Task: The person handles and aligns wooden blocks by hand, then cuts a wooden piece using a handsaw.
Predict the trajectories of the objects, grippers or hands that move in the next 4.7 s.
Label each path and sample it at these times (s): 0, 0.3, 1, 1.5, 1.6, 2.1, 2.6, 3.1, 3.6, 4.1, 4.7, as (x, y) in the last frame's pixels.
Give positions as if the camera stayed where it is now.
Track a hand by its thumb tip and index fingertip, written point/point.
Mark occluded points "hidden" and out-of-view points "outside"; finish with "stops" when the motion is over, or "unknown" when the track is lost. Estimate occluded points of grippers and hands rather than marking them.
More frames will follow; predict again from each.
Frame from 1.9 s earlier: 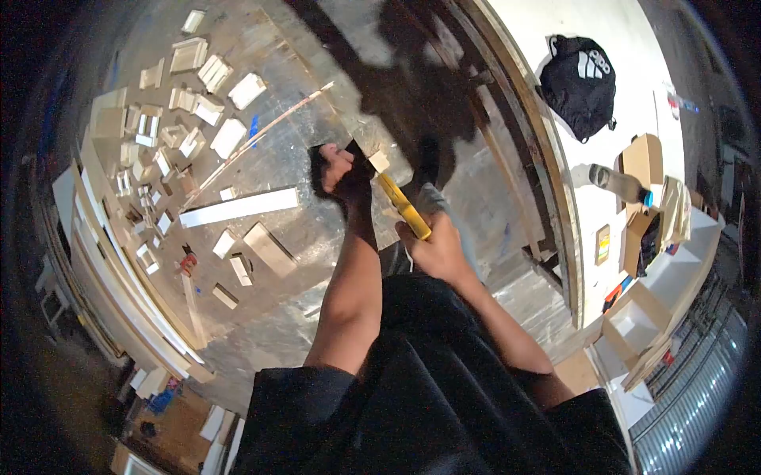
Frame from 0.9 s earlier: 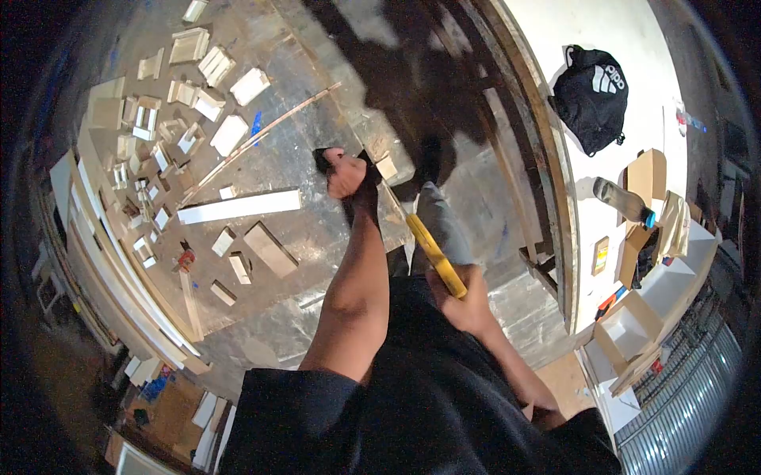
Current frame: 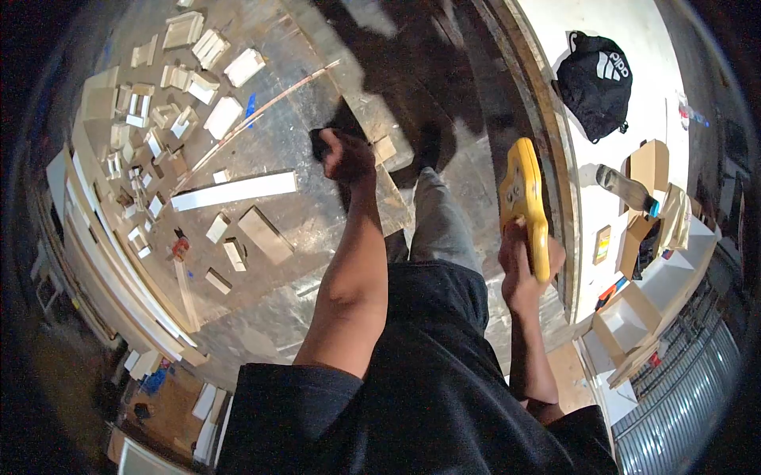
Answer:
handsaw with yellow handle: (521, 178) (458, 143) (393, 136) (442, 163) (421, 170) (385, 168) (411, 202) (405, 195) (395, 181) (408, 193) (413, 198)
right hand: (507, 234)/(506, 234) (449, 164)/(452, 178) (389, 140)/(393, 155) (442, 197)/(444, 216) (425, 212)/(426, 224) (392, 210)/(402, 218) (422, 232)/(434, 234) (419, 246)/(429, 251) (419, 239)/(432, 242) (426, 242)/(440, 245) (428, 251)/(445, 248)

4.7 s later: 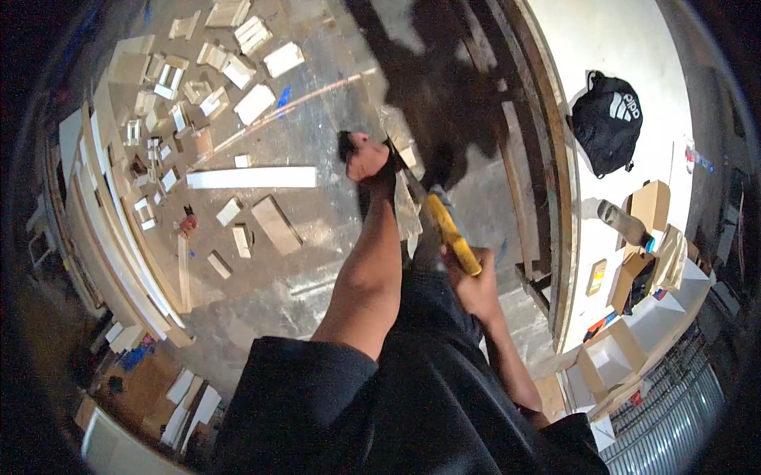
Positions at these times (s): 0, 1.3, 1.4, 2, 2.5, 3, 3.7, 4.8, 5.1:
handsaw with yellow handle: (432, 205) (437, 140) (416, 141) (413, 148) (420, 148) (421, 144) (418, 149) (413, 162) (422, 167)
right hand: (440, 256)/(454, 255) (428, 154)/(431, 160) (409, 158)/(416, 163) (404, 157)/(411, 167) (407, 153)/(414, 168) (404, 155)/(415, 166) (405, 157)/(417, 168) (418, 198)/(423, 211) (431, 203)/(437, 210)

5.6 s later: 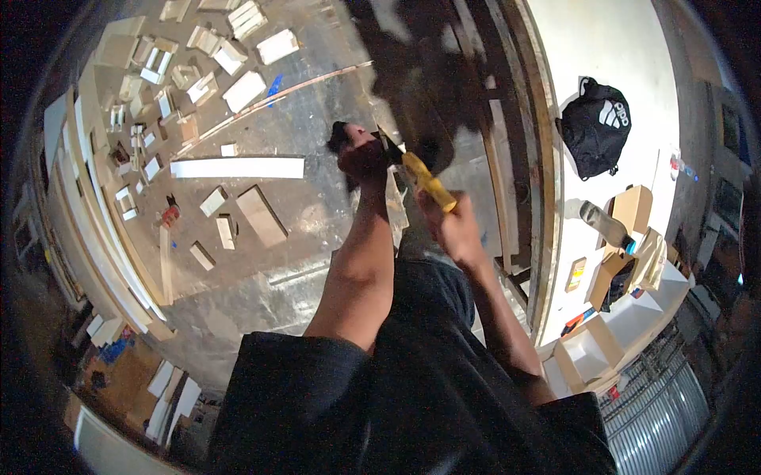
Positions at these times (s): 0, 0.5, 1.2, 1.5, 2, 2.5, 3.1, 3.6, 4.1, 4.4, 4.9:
handsaw with yellow handle: (411, 165) (424, 187) (424, 195) (426, 207) (432, 226) (430, 222) (427, 218) (429, 219) (433, 227) (426, 224) (432, 234)
right hand: (423, 209)/(440, 209) (433, 231)/(445, 231) (434, 245)/(437, 252) (430, 258)/(435, 266) (436, 282)/(440, 283) (437, 272)/(442, 279) (434, 276)/(438, 278) (432, 271)/(437, 272) (434, 279)/(439, 281) (427, 277)/(432, 278) (436, 290)/(439, 283)

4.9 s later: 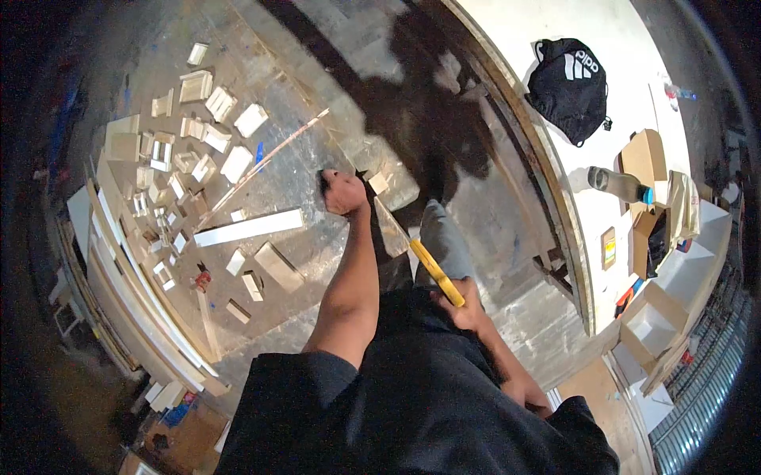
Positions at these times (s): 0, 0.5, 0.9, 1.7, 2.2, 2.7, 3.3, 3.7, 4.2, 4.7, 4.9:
handsaw with yellow handle: (415, 245) (421, 255) (415, 159) (376, 168) (388, 178) (383, 154) (408, 160) (412, 166) (409, 177) (408, 190) (425, 197)
rectangular wooden block: (370, 188) (370, 188) (373, 189) (375, 192) (373, 195) (372, 192) (328, 214) (318, 219) stops
small wooden offcut: hidden hidden hidden hidden (386, 190) (402, 168) (435, 167) (437, 167) (417, 191) (394, 212) (377, 222)
left hand: (336, 172)/(335, 173) (336, 172)/(335, 176) (339, 174)/(335, 174) (339, 172)/(334, 173) (336, 176)/(335, 176) (340, 174)/(335, 173) (294, 198)/(291, 201) (277, 210)/(277, 211) (416, 206)/(411, 202) (392, 219)/(384, 221) (377, 216)/(372, 210)
right hand: (430, 298)/(435, 291) (432, 312)/(441, 302) (401, 179)/(416, 188) (376, 178)/(383, 184) (385, 185)/(386, 185) (401, 165)/(403, 171) (440, 166)/(439, 168) (441, 171)/(440, 172) (423, 199)/(420, 201) (412, 222)/(409, 222) (430, 222)/(424, 216)

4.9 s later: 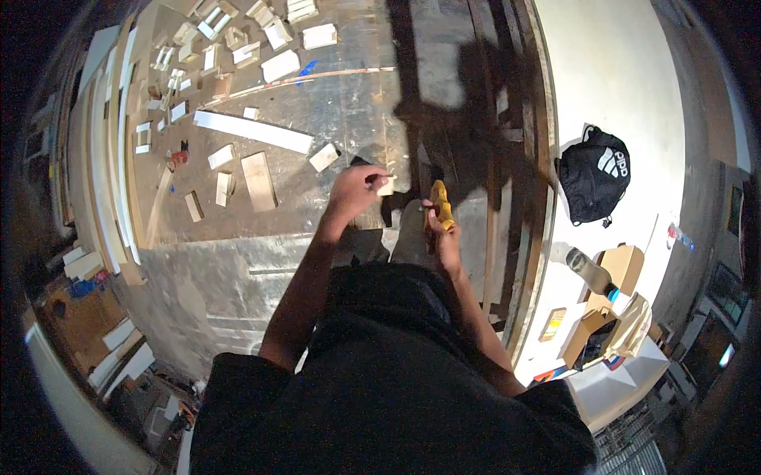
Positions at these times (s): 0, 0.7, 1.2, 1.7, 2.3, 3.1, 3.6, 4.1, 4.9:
handsaw with yellow handle: (438, 188) (424, 183) (411, 188) (407, 188) (399, 182) (418, 180) (402, 167) (462, 191) (415, 200)
small wooden offcut: (384, 185) hidden hidden hidden hidden hidden hidden (381, 184) (289, 236)
left hand: (387, 180)/(385, 173) (378, 171)/(378, 165) (375, 175)/(373, 161) (379, 173)/(379, 167) (380, 180)/(383, 165) (381, 176)/(379, 167) (378, 176)/(379, 162) (387, 195)/(383, 170) (262, 242)/(306, 224)
right hand: (431, 211)/(426, 204) (427, 217)/(425, 222) (415, 227)/(410, 229) (409, 229)/(408, 235) (398, 219)/(399, 227) (425, 209)/(422, 214) (403, 180)/(404, 189) (465, 195)/(463, 203) (415, 258)/(417, 246)

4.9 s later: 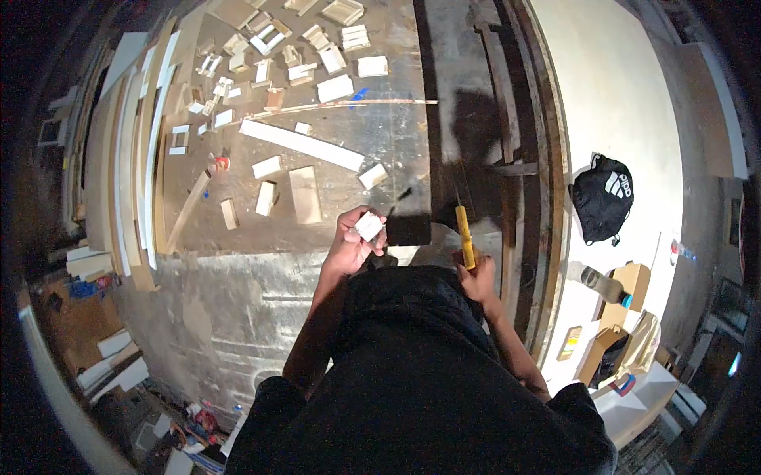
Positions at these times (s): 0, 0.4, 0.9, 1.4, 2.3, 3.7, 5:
handsaw with yellow handle: (461, 214) (407, 233) (387, 229) (399, 228) (477, 221) (434, 155) (435, 156)
rectangular wooden block: (373, 176) (373, 176) (373, 176) (373, 176) (374, 178) (415, 185) (417, 186)
small wooden offcut: (369, 226) (275, 238) (275, 239) (333, 211) hidden hidden hidden
left hand: (347, 226)/(381, 219) (282, 256)/(275, 235) (283, 249)/(274, 233) (339, 221)/(332, 201) (372, 187)/(359, 171) (413, 191)/(411, 172) (414, 191)/(414, 173)
right hand: (460, 265)/(462, 255) (386, 289)/(398, 273) (359, 273)/(367, 267) (373, 275)/(381, 275) (466, 257)/(478, 256) (420, 193)/(427, 175) (422, 194)/(429, 175)

